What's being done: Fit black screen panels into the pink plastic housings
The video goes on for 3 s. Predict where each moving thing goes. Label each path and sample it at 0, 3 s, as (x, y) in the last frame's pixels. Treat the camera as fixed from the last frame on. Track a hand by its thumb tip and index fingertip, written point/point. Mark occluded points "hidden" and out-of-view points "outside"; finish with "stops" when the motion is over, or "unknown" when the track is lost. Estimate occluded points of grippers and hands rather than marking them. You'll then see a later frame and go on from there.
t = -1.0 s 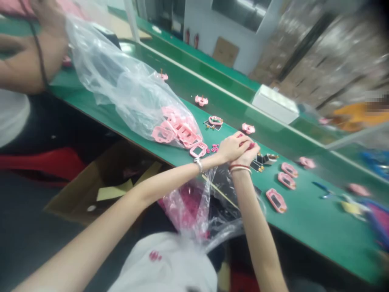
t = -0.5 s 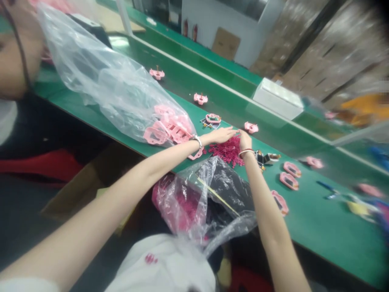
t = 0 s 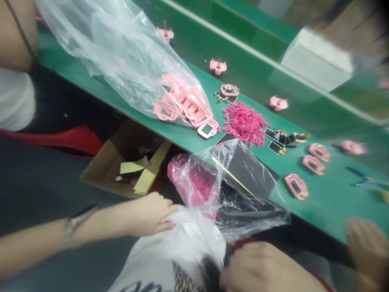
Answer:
left hand: (175, 224)/(170, 223) (206, 34)/(228, 39)
right hand: (284, 258)/(268, 245) (256, 149)/(251, 148)

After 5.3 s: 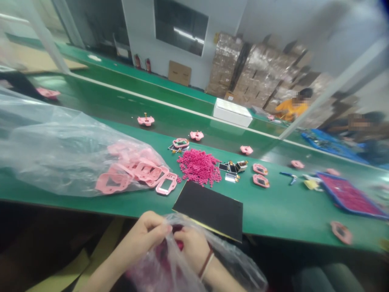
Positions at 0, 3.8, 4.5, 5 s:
clear plastic bag of magenta buttons: (176, 266) outside hidden hidden
black rectangular sheet with yellow backing: (210, 210) (209, 206) (199, 211) (189, 219)
left hand: (172, 222)/(145, 245) outside/(18, 260) (167, 187)/(169, 185) (157, 176)/(160, 172)
right hand: (164, 259)/(169, 258) (215, 207)/(220, 194) (206, 205)/(210, 195) (224, 201)/(223, 202)

